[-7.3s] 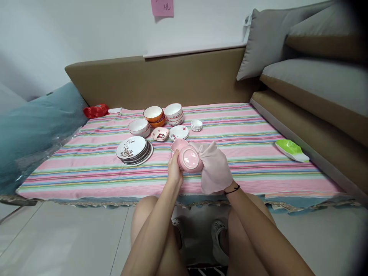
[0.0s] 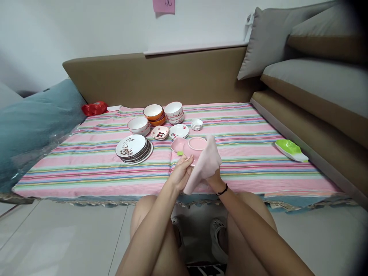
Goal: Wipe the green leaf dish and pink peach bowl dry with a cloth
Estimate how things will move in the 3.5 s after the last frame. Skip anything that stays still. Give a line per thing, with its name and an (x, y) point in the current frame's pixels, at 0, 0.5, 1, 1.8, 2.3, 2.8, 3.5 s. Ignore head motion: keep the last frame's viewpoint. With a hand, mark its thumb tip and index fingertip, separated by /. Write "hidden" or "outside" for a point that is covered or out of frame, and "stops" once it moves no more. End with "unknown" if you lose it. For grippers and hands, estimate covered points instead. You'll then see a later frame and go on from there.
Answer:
pink peach bowl with green leaf: (195, 150) (201, 163) (196, 158) (196, 158) (194, 167) hidden hidden
pale pink cloth: hidden hidden (212, 164) (209, 162) (201, 167) (201, 170) (200, 173)
left hand: (196, 156)/(195, 153) (196, 158)/(196, 162) (186, 153)/(190, 150) (187, 152)/(190, 153) (200, 164)/(198, 167) (200, 158)/(198, 168) (203, 168)/(201, 170)

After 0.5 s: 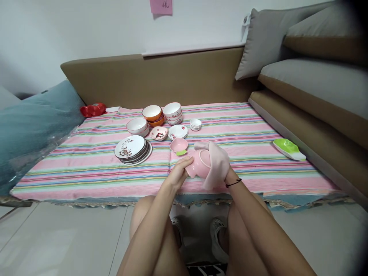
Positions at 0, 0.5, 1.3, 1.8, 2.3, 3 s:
pink peach bowl with green leaf: (200, 163) (195, 158) (195, 158) (193, 167) hidden hidden
pale pink cloth: hidden (211, 164) (207, 162) (200, 167) (200, 170) (199, 173)
left hand: (195, 158)/(195, 162) (185, 153)/(189, 151) (186, 153)/(189, 153) (198, 164)/(197, 167) (199, 158)/(197, 168) (202, 168)/(200, 170)

